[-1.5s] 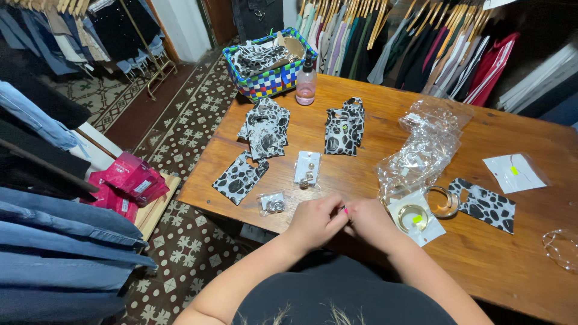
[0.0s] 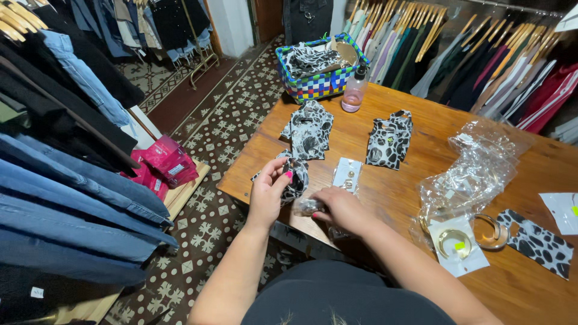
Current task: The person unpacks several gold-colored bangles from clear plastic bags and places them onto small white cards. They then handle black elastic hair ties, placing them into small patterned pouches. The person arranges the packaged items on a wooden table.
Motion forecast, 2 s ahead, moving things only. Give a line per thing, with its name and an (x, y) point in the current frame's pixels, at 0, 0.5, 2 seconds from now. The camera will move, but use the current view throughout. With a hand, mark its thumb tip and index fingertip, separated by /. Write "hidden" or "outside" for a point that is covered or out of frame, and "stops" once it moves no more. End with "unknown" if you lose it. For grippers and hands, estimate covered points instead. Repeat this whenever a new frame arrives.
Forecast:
small clear packet of silver jewelry: (309, 207) (343, 195) (354, 203)
left hand: (289, 174)/(289, 160) (328, 187)/(331, 170) (351, 211)/(347, 198)
right hand: (313, 217)/(313, 201) (348, 199)/(354, 207) (348, 212)/(364, 223)

